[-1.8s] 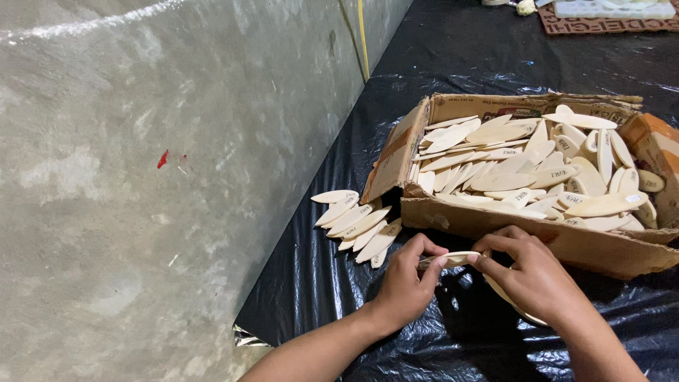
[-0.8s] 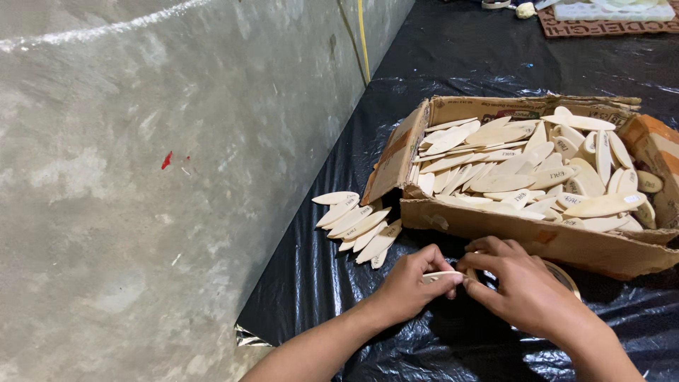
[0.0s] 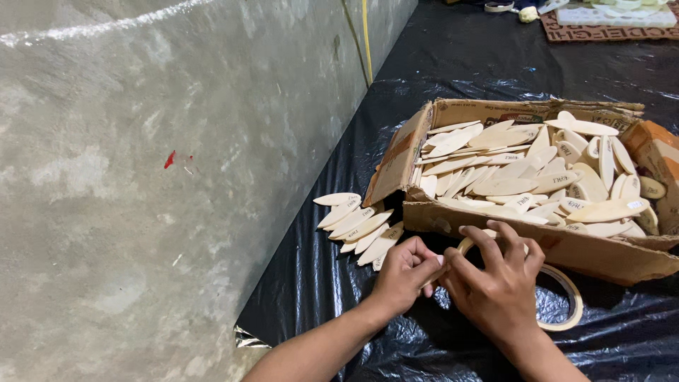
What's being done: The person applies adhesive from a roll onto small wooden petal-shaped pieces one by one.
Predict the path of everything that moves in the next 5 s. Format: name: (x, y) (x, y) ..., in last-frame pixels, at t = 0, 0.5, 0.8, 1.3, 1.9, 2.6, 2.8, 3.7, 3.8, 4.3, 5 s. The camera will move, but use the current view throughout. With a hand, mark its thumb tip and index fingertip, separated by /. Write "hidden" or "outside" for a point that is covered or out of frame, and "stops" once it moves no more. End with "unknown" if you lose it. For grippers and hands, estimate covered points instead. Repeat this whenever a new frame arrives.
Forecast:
masking tape roll: (480, 265) (482, 266) (482, 267) (493, 267) (495, 270) (490, 268) (491, 268) (489, 270) (482, 268) (475, 269) (463, 288)
wooden petal-shaped piece: (430, 272) (426, 263) (426, 263) (346, 216) (348, 219) stops
left hand: (443, 259)/(434, 264) (442, 255)/(433, 261) (443, 256)/(432, 262) (354, 213)/(351, 204) (396, 203)/(398, 195) (470, 196)/(475, 194) (478, 199)/(455, 180) (444, 247)/(457, 240) (446, 248)/(456, 238) (454, 257)/(448, 254) (450, 251)/(447, 250)
right hand: (444, 263)/(450, 254) (444, 256)/(450, 253) (446, 261)/(449, 253) (474, 255)/(465, 246) (468, 263)/(464, 250) (462, 266)/(459, 256) (463, 265)/(459, 255) (467, 268)/(463, 237) (462, 273)/(460, 232) (454, 281)/(467, 234) (459, 268)/(460, 268)

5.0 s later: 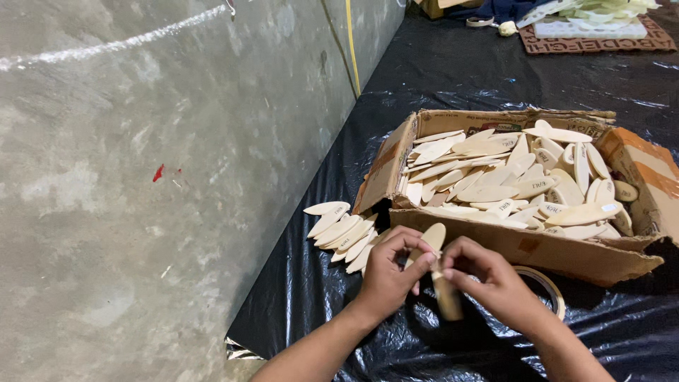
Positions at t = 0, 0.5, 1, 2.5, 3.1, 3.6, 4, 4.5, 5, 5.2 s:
masking tape roll: (448, 291) (464, 287) (480, 297) (465, 286) (469, 291) (466, 286) (461, 282) (464, 287) (476, 291) (475, 293)
wooden petal-shaped piece: (428, 244) (432, 252) (426, 258) (439, 258) (436, 256) (437, 256) (432, 256) (433, 258) (438, 263) (443, 264)
right hand: (443, 271)/(444, 272) (452, 258)/(455, 265) (456, 254)/(461, 268) (441, 257)/(448, 269) (439, 265)/(452, 264) (441, 256)/(449, 263) (434, 263)/(445, 264) (438, 260)/(449, 268) (447, 266)/(458, 261) (440, 274)/(458, 261)

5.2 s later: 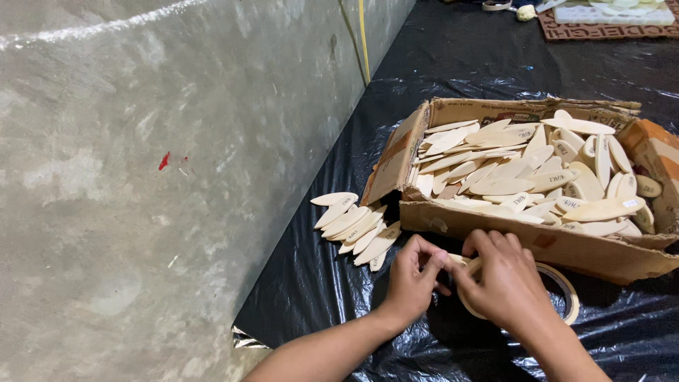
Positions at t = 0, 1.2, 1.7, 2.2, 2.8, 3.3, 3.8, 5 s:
masking tape roll: (487, 290) (491, 288) (496, 286) (506, 289) (505, 285) (507, 284) (494, 288) (521, 297)
left hand: (444, 251)/(439, 255) (442, 251)/(437, 252) (456, 263)/(450, 256) (450, 255)/(444, 251) (450, 256)/(442, 257) (453, 260)/(446, 259) (458, 267)/(461, 254) (456, 265)/(454, 266)
right hand: (451, 269)/(469, 257) (459, 254)/(474, 256) (459, 264)/(474, 253) (476, 265)/(478, 266) (479, 261)/(494, 255) (478, 255)/(498, 256) (463, 273)/(471, 250) (474, 268)/(479, 270)

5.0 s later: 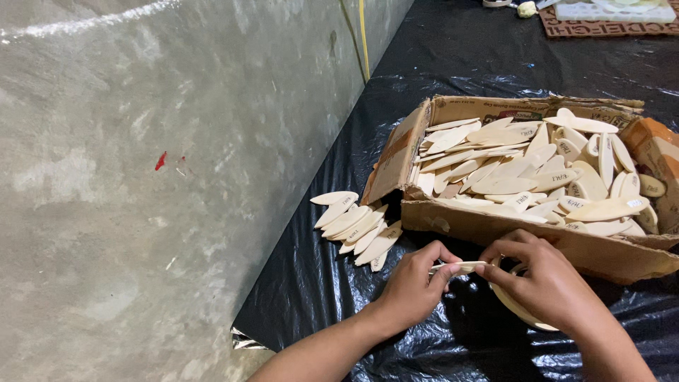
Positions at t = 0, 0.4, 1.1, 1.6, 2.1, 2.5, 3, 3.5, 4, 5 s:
masking tape roll: (523, 297) (523, 297) (493, 285) (486, 291) (484, 286) (474, 281) (474, 279) (475, 279) (489, 288) (469, 267)
wooden petal-shaped piece: (458, 267) (459, 267) (443, 267) (439, 275) (432, 271) (432, 266) (436, 270) (436, 268) (436, 274) (419, 254)
left hand: (458, 265)/(456, 266) (459, 267)/(458, 268) (451, 267)/(463, 254) (457, 273)/(444, 274) (454, 268)/(441, 273) (451, 258)/(438, 268) (451, 256)/(441, 268) (449, 255)/(439, 265) (454, 277)/(440, 271) (425, 241)/(426, 235)
right hand: (476, 268)/(480, 270) (475, 267)/(481, 268) (466, 281)/(463, 263) (456, 284)/(452, 273) (458, 275)/(463, 275) (452, 268)/(455, 270) (450, 268)/(454, 268) (450, 270)/(453, 264) (464, 276)/(458, 270) (451, 268)/(450, 241)

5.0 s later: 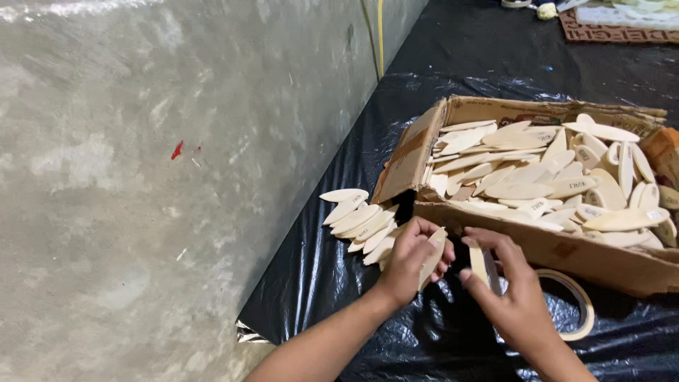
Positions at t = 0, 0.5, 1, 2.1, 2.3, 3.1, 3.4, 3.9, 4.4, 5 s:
masking tape roll: (484, 273) (473, 269) (469, 280) (505, 307) (496, 307) (501, 302) (501, 302) (501, 302) (502, 309) (513, 306)
wooden petal-shaped piece: (431, 257) (431, 250) (430, 248) (441, 255) (451, 266) (466, 267) (466, 266) (459, 257) (462, 253) (466, 258)
left hand: (437, 243)/(439, 237) (460, 251)/(456, 245) (456, 246)/(452, 246) (448, 240)/(461, 233) (454, 247)/(464, 235) (462, 252)/(470, 238) (461, 252)/(472, 238) (467, 259)/(473, 249) (447, 242)/(457, 234) (458, 252)/(467, 244)
right hand: (465, 272)/(465, 245) (449, 279)/(463, 238) (447, 278)/(455, 249) (476, 258)/(474, 278) (467, 257)/(464, 278) (466, 254)/(469, 272) (465, 256)/(469, 272) (463, 268)/(461, 259) (466, 273)/(484, 277) (477, 258)/(493, 270)

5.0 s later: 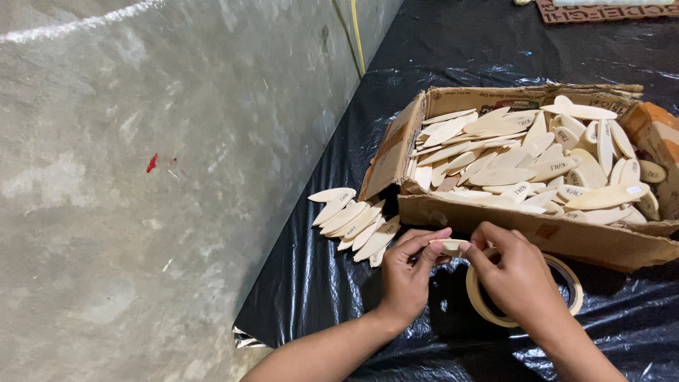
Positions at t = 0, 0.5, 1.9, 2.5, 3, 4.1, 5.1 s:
wooden petal-shaped piece: (450, 247) (455, 259) (448, 255) (448, 254) (451, 257) (443, 259) (447, 274)
left hand: (439, 241)/(449, 233) (445, 249)/(453, 248) (444, 248)/(441, 248) (445, 249)/(438, 253) (450, 257)/(442, 255) (444, 255)/(451, 262) (448, 271)/(462, 270)
right hand: (462, 247)/(478, 257) (463, 254)/(472, 268) (467, 253)/(476, 261) (466, 251)/(475, 261) (464, 251)/(482, 262) (464, 270)/(472, 249) (468, 266)/(468, 259)

